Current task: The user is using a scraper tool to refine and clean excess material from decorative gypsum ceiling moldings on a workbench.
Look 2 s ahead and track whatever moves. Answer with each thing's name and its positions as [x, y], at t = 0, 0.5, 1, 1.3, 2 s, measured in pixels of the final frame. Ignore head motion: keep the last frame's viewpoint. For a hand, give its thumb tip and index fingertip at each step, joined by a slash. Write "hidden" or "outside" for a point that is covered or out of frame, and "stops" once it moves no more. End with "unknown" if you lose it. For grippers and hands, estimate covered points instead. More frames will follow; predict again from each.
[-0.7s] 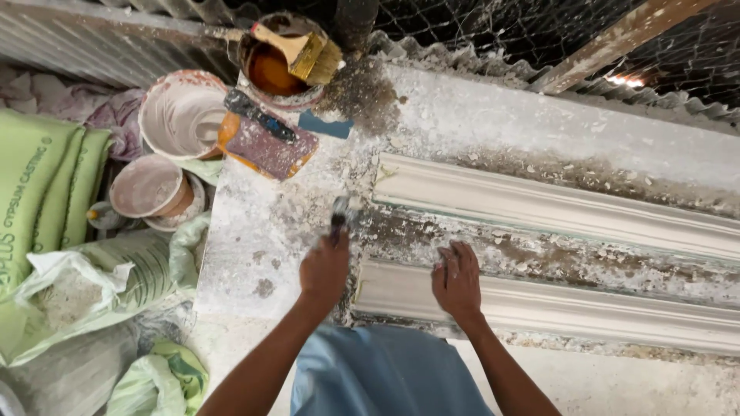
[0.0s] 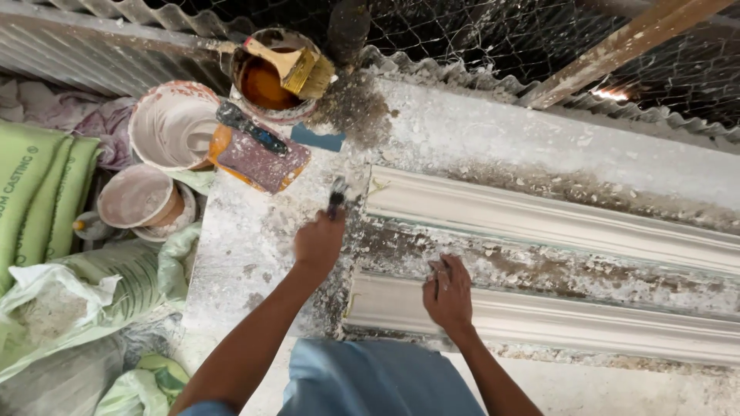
small metal scraper with dark handle: [336, 200] [316, 228] [328, 203] [317, 218] [235, 288]
left hand: [333, 222]/[337, 209] [315, 257]/[312, 241] [329, 220]/[329, 213] [315, 245]/[308, 226] [244, 310]/[236, 289]

